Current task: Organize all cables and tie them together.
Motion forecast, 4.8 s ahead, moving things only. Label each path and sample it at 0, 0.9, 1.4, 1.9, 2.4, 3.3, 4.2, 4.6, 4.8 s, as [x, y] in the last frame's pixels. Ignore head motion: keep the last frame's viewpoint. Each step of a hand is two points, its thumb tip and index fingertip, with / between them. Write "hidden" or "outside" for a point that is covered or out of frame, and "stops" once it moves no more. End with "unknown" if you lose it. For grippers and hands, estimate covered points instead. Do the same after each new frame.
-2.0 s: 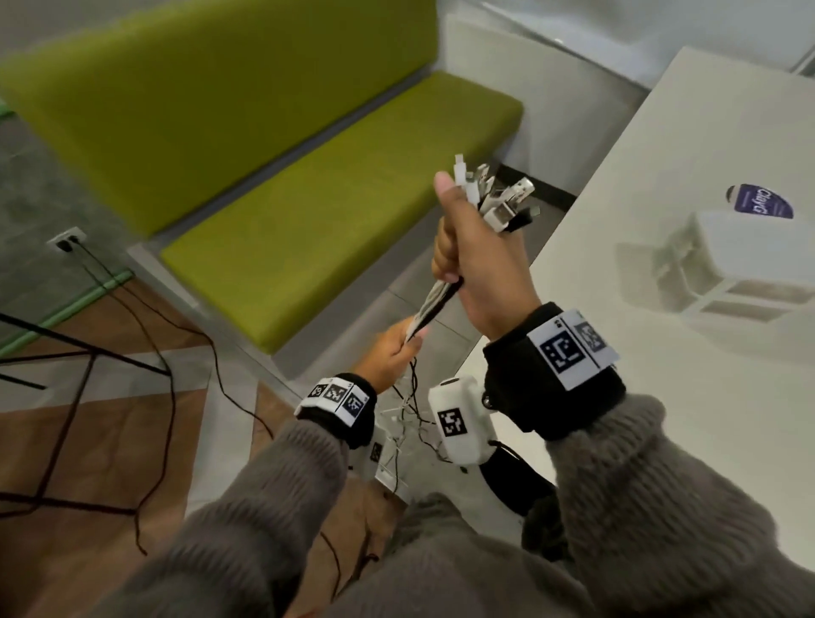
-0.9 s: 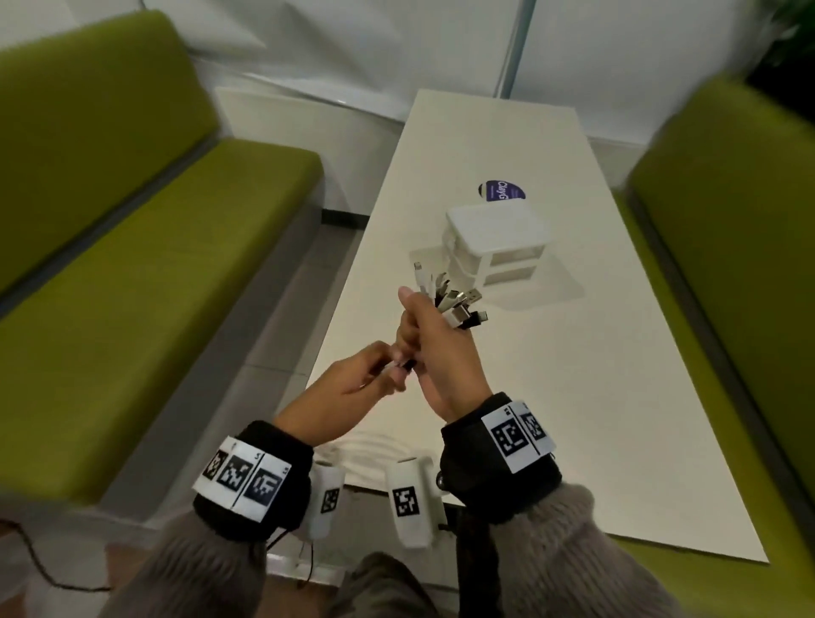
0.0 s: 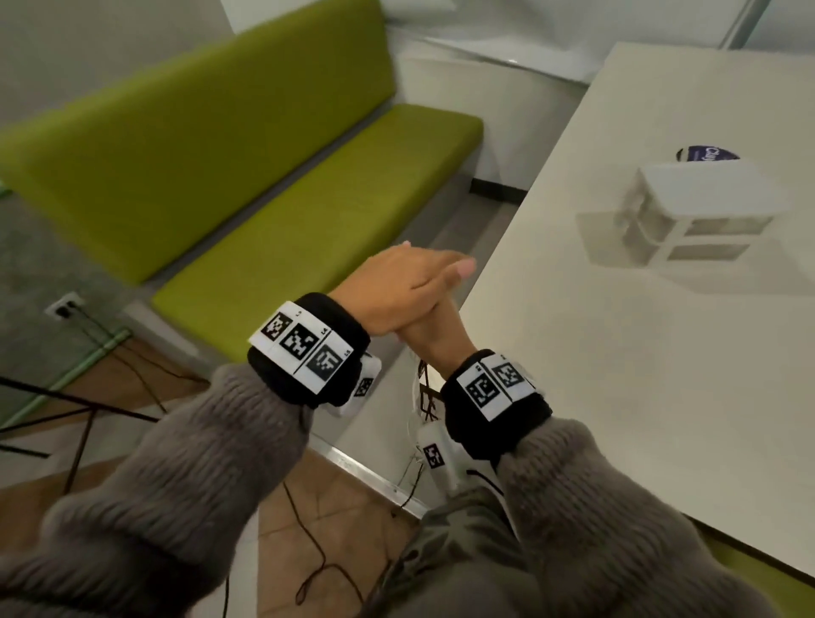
bundle of black and white cables: [422, 382] [483, 263] [605, 309] [693, 329] [690, 363] [625, 349] [652, 310] [625, 296] [625, 304]
left hand: [471, 272]/[475, 264] [421, 193]/[432, 164] [581, 336]/[542, 348] [634, 337]/[590, 365] [599, 317]/[556, 338] [631, 309]/[595, 325] [566, 298]/[546, 327] [589, 316]/[581, 342] [594, 323]/[594, 326]
right hand: [384, 294]/[387, 277] [446, 250]/[457, 259] [621, 237]/[651, 279] [743, 267]/[774, 308] [762, 287]/[764, 330] [577, 327]/[583, 336] [619, 290]/[640, 330] [575, 283]/[607, 315] [576, 292]/[603, 320]

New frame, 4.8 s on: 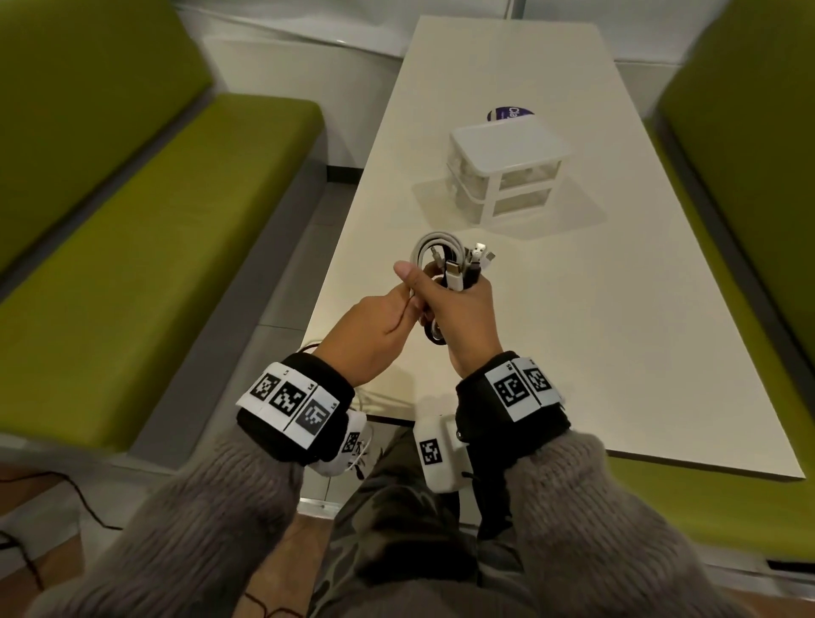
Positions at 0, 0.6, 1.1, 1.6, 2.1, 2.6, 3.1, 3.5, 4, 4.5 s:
bundle of black and white cables: [446, 268] [459, 268] [480, 274] [529, 260] [570, 246] [502, 272] [440, 318] [468, 289] [464, 276] [527, 254]
left hand: [423, 294]/[430, 295] [433, 293]/[432, 291] [428, 315]/[420, 335] [388, 331]/[380, 350] [402, 338]/[406, 342] [418, 303]/[418, 310] [416, 280]/[416, 284] [416, 285]/[418, 263] [434, 288]/[436, 268] [404, 315]/[411, 336]
right hand: [400, 267]/[429, 288] [428, 257]/[425, 268] [455, 252]/[447, 269] [538, 212]/[526, 229] [540, 244]/[541, 234] [471, 247]/[485, 275] [413, 357]/[418, 348] [437, 287]/[443, 309] [437, 278]/[446, 300] [497, 254]/[496, 265]

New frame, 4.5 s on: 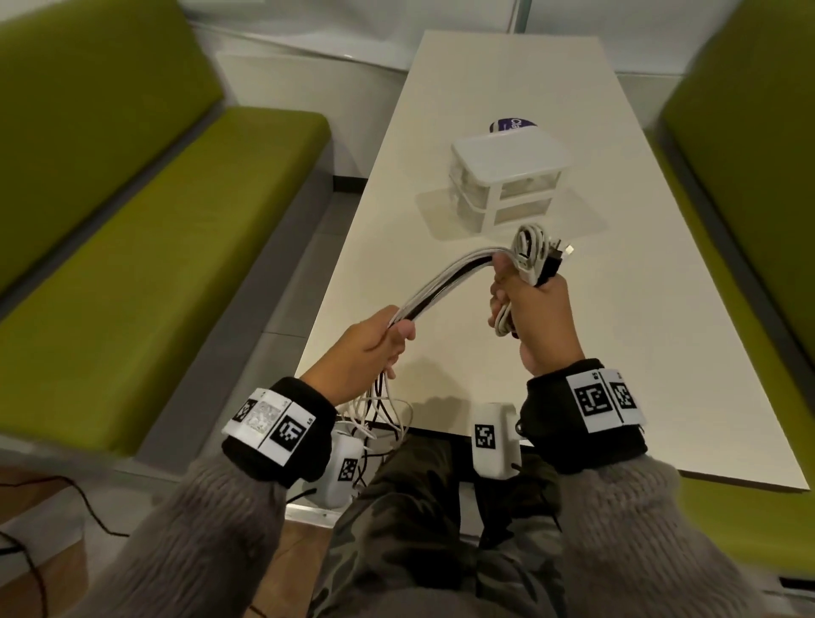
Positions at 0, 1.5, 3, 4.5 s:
bundle of black and white cables: [525, 261] [526, 251] [641, 183] [610, 134]
left hand: [404, 321]/[410, 341] [446, 332]/[434, 349] [348, 354]/[334, 350] [419, 331]/[418, 334]
right hand: [496, 262]/[495, 272] [492, 246]/[491, 250] [608, 160]/[606, 167] [560, 109]/[559, 129]

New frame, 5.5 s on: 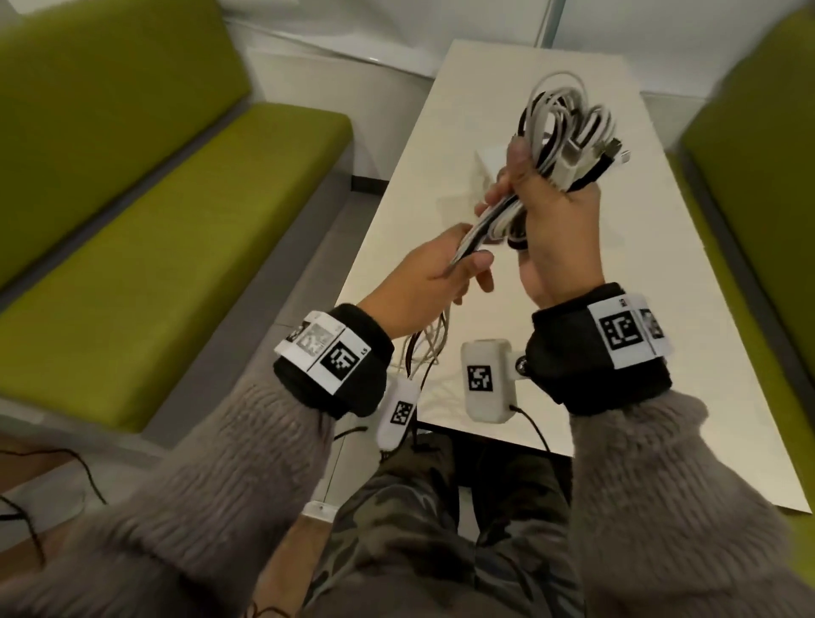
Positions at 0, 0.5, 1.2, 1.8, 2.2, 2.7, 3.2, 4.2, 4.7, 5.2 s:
bundle of black and white cables: [558, 155] [551, 215] [508, 276] [505, 298] [563, 268] [537, 291] [536, 255] [541, 254] [594, 245] [538, 267]
left hand: [490, 251]/[494, 242] [458, 284]/[441, 320] [478, 280]/[447, 303] [480, 300]/[461, 294] [447, 294]/[441, 306] [448, 268]/[444, 288] [490, 280]/[484, 259] [514, 293]/[477, 212] [484, 248]/[473, 290] [500, 253]/[500, 299]
right hand: [508, 149]/[509, 170] [514, 210]/[521, 238] [465, 294]/[484, 279] [494, 316]/[489, 321] [533, 282]/[532, 272] [493, 301]/[508, 303] [515, 271]/[532, 266] [528, 266]/[547, 264] [556, 255]/[575, 264] [500, 252]/[509, 281]

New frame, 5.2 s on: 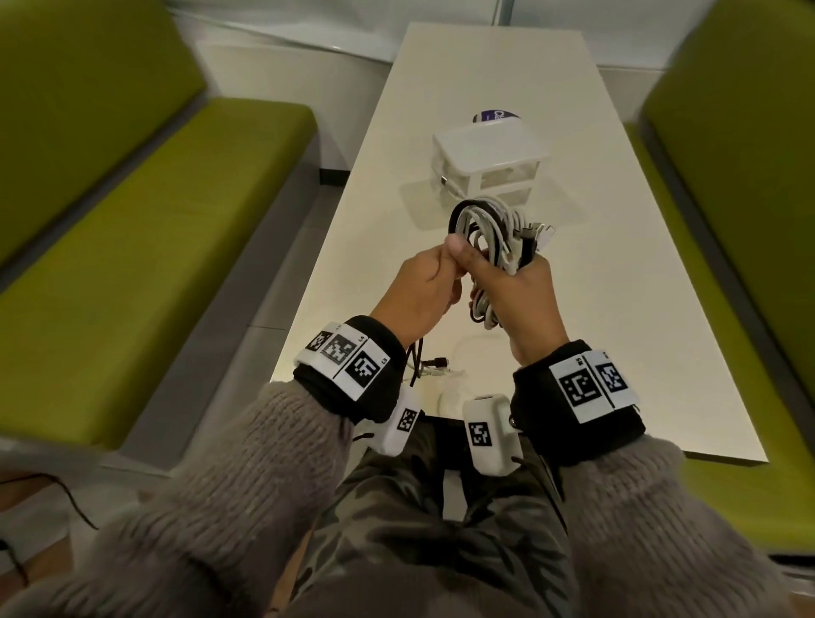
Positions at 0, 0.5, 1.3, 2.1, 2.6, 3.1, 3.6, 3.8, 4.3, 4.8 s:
bundle of black and white cables: [492, 247] [509, 245] [574, 253] [602, 247] [484, 281] [484, 294] [509, 281] [606, 262] [551, 260] [524, 274]
left hand: [454, 235]/[457, 282] [493, 279]/[491, 288] [477, 305]/[476, 319] [449, 303]/[420, 325] [468, 285]/[456, 293] [474, 287]/[465, 307] [498, 270]/[467, 253] [404, 260]/[391, 299] [471, 278]/[477, 250] [487, 261]/[500, 284]
right hand: [452, 234]/[464, 263] [467, 248]/[484, 271] [540, 230]/[547, 239] [564, 237]/[574, 240] [441, 318]/[462, 264] [460, 315]/[458, 302] [476, 288]/[482, 280] [575, 272]/[585, 263] [526, 272]/[530, 268] [491, 265]/[498, 268]

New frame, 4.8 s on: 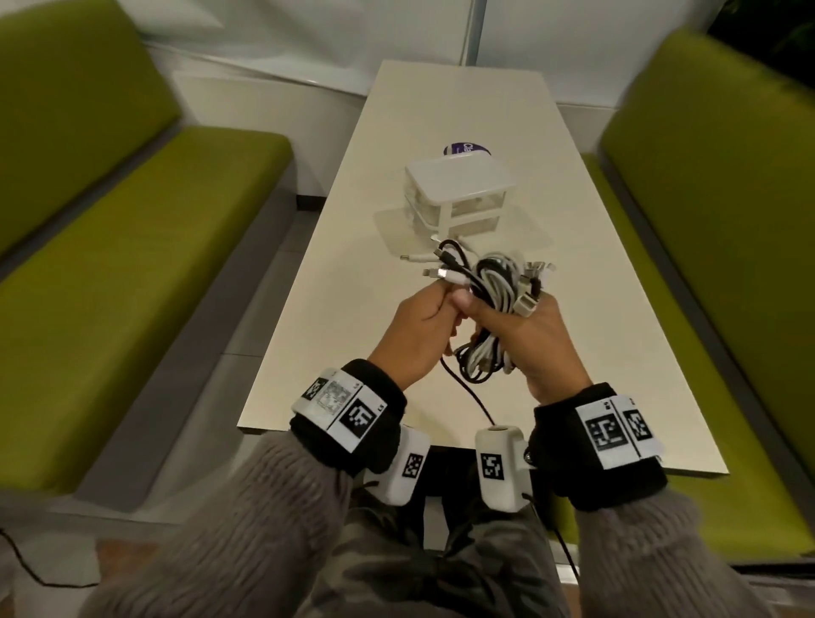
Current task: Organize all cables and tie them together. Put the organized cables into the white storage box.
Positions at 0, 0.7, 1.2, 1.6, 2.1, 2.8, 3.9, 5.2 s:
bundle of black and white cables: [492, 301] [486, 311] [579, 281] [564, 298] [505, 309] [443, 327] [475, 309] [522, 304]
left hand: [457, 288]/[469, 310] [469, 331]/[465, 326] [414, 359]/[429, 383] [373, 349]/[393, 316] [394, 276]/[410, 287] [413, 282]/[440, 293] [451, 323]/[437, 276] [465, 237]/[487, 223]
right hand: [460, 293]/[467, 295] [452, 309]/[445, 312] [548, 257]/[555, 271] [540, 276]/[547, 284] [479, 293]/[488, 298] [422, 334]/[421, 322] [446, 310]/[449, 288] [507, 312]/[516, 305]

